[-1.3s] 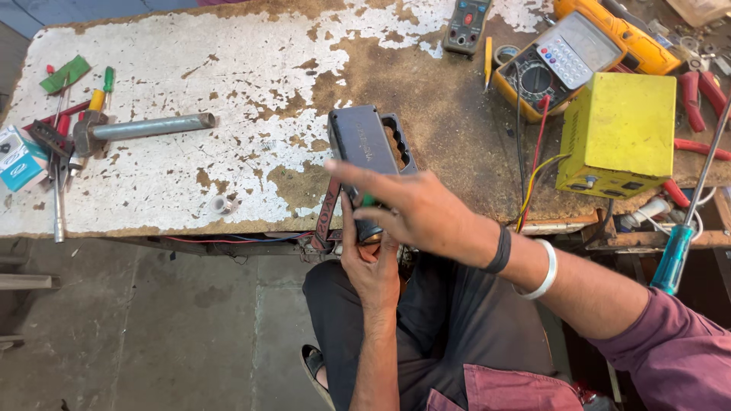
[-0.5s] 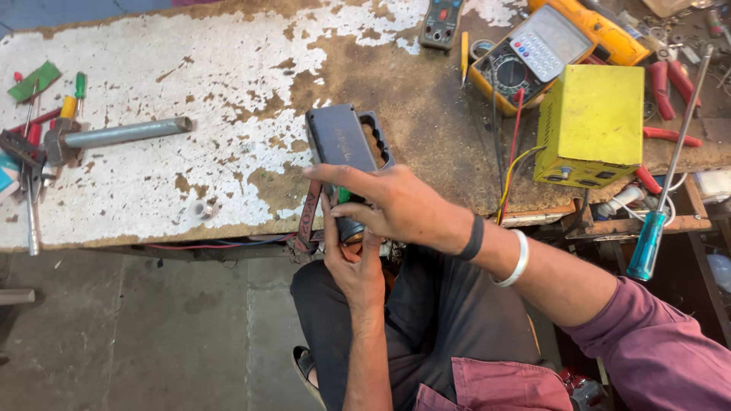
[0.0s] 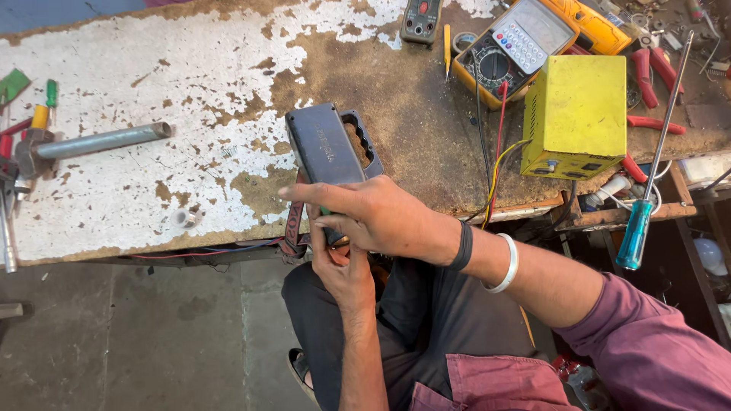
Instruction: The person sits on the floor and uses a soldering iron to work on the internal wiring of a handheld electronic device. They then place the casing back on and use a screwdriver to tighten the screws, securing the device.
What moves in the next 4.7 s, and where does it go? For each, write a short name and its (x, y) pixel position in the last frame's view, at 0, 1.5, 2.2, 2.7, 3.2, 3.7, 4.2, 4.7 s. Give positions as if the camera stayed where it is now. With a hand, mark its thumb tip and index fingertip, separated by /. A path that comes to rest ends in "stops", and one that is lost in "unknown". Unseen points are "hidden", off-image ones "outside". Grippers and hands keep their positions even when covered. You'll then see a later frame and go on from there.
dark blue handheld flashlight with red strap: (329, 167) (322, 176) (322, 176) (322, 176) (322, 176) (317, 174) (314, 171) (327, 168)
small green-handled screwdriver: (326, 212) (423, 140) (420, 142) (423, 143) (421, 141) (422, 143) (425, 141) (414, 142)
left hand: (363, 228)/(313, 199) (246, 202)/(242, 197) (220, 166)/(214, 163) (242, 199)/(239, 197) (364, 209)/(350, 205) (366, 200)/(356, 199) (353, 205)/(330, 189) (369, 213)/(312, 178)
right hand: (322, 230)/(288, 185) (409, 140)/(415, 132) (407, 140)/(411, 133) (406, 139)/(410, 134) (407, 139)/(412, 133) (407, 139)/(410, 134) (411, 138)/(414, 136) (396, 145)/(403, 109)

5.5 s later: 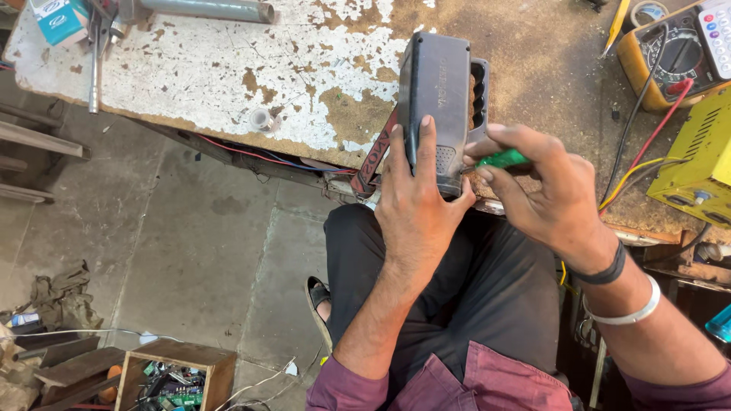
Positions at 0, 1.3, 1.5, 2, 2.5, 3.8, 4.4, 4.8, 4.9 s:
small green-handled screwdriver: (498, 161) (490, 155) (492, 152) (480, 160) (496, 153) (486, 157) (502, 155) (488, 155) (484, 157)
right hand: (478, 167)/(493, 125) (470, 171)/(473, 116) (480, 172)/(478, 108) (471, 176)/(467, 124) (473, 166)/(483, 113) (465, 167)/(479, 113) (474, 165)/(496, 111) (460, 169)/(476, 110) (460, 171)/(470, 110)

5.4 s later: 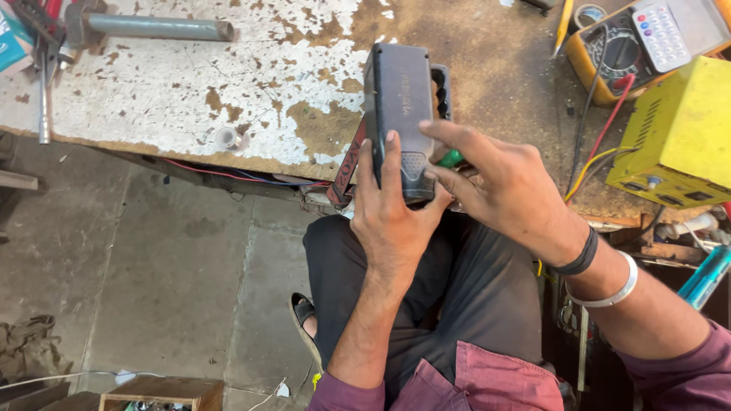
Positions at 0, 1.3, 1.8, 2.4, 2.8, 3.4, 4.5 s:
small green-handled screwdriver: (450, 159) (449, 157) (450, 154) (455, 161) (462, 149) (457, 154) (463, 163)
left hand: (447, 182)/(391, 134) (438, 199)/(370, 162) (439, 200)/(367, 163) (438, 200)/(366, 162) (440, 198)/(370, 162) (437, 190)/(369, 160) (440, 203)/(368, 163)
right hand: (432, 178)/(426, 123) (442, 174)/(431, 115) (436, 175)/(428, 105) (447, 181)/(436, 104) (439, 169)/(436, 95) (436, 178)/(433, 94) (454, 166)/(456, 106)

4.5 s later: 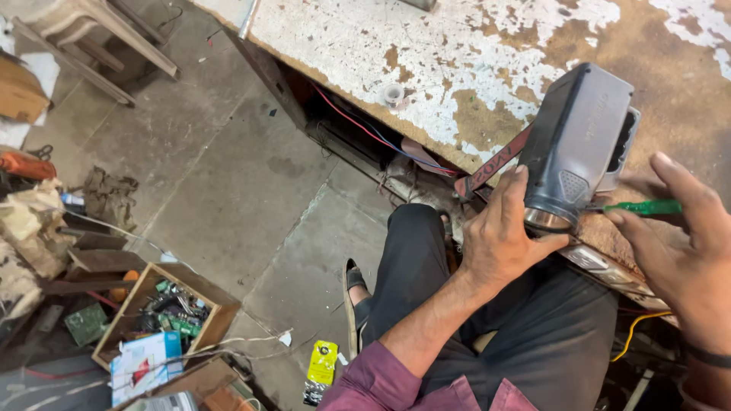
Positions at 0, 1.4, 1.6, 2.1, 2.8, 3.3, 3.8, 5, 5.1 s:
dark blue handheld flashlight with red strap: (577, 146) (583, 136) (589, 136) (591, 133) (571, 130) (588, 125) (593, 125) (579, 127) (578, 126)
small green-handled screwdriver: (637, 208) (663, 190) (661, 194) (651, 200) hidden hidden hidden hidden hidden
left hand: (567, 237)/(521, 167) (572, 231)/(528, 163) (576, 228)/(533, 161) (581, 217)/(539, 161) (596, 221)/(554, 166) (593, 217)/(557, 167) (586, 209)/(546, 166) (570, 210)/(529, 156) (567, 209)/(528, 157)
right hand: (619, 207)/(669, 147) (625, 201)/(676, 135) (639, 214)/(669, 139) (630, 220)/(666, 149) (598, 210)/(645, 162) (581, 208)/(648, 170) (614, 202)/(676, 163) (595, 207)/(633, 150) (592, 208)/(635, 147)

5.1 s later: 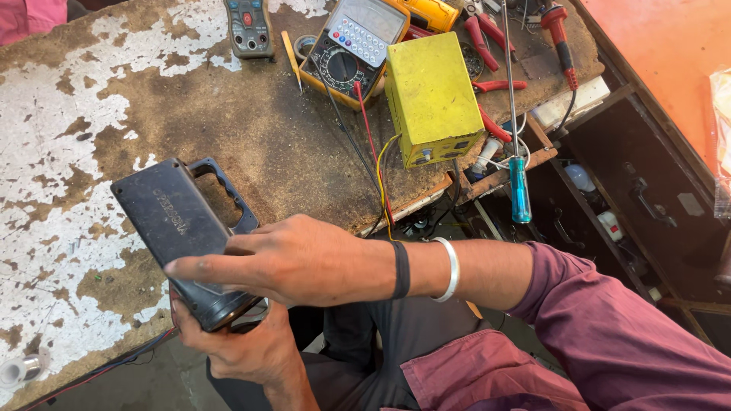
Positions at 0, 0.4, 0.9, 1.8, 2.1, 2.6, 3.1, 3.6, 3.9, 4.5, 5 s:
small green-handled screwdriver: hidden hidden hidden (233, 271) (231, 272) (225, 264) (230, 267) (231, 262) (244, 249) (238, 245) (232, 264)
left hand: (266, 267)/(176, 300) (268, 266)/(179, 299) (262, 266)/(182, 302) (269, 269)/(187, 282) (270, 263)/(183, 286) (263, 268)/(182, 285) (267, 268)/(183, 289) (264, 268)/(180, 289) stops
right hand: (243, 287)/(176, 260) (239, 284)/(178, 261) (227, 296)/(168, 275) (246, 286)/(179, 254) (236, 284)/(183, 254) (231, 281)/(170, 249) (242, 284)/(183, 254) (244, 277)/(188, 248) (238, 268)/(201, 234) (241, 263)/(191, 231) (236, 279)/(184, 247)

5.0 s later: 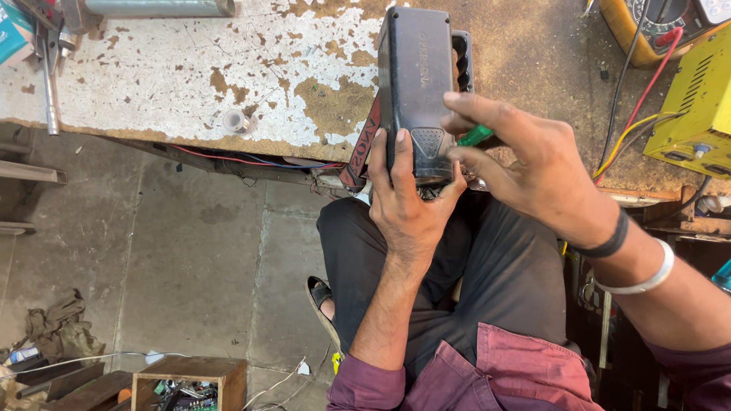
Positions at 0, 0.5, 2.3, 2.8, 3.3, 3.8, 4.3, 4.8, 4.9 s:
dark blue handheld flashlight with red strap: (418, 94) (415, 93) (422, 69) (413, 138) (426, 117) (469, 99) (469, 108) (465, 107) (462, 107)
small green-handled screwdriver: (474, 137) (473, 131) (503, 100) (521, 96) (539, 91) (557, 87) stops
left hand: (456, 161)/(401, 131) (454, 159)/(401, 129) (480, 153)/(411, 118) (472, 157)/(414, 131) (522, 214)/(474, 174) (309, 61)/(296, 52) (313, 41)/(307, 51) (378, 56)/(380, 46) (394, 56)/(397, 44)
right hand: (457, 154)/(456, 93) (460, 148)/(457, 86) (483, 114)/(488, 85) unknown

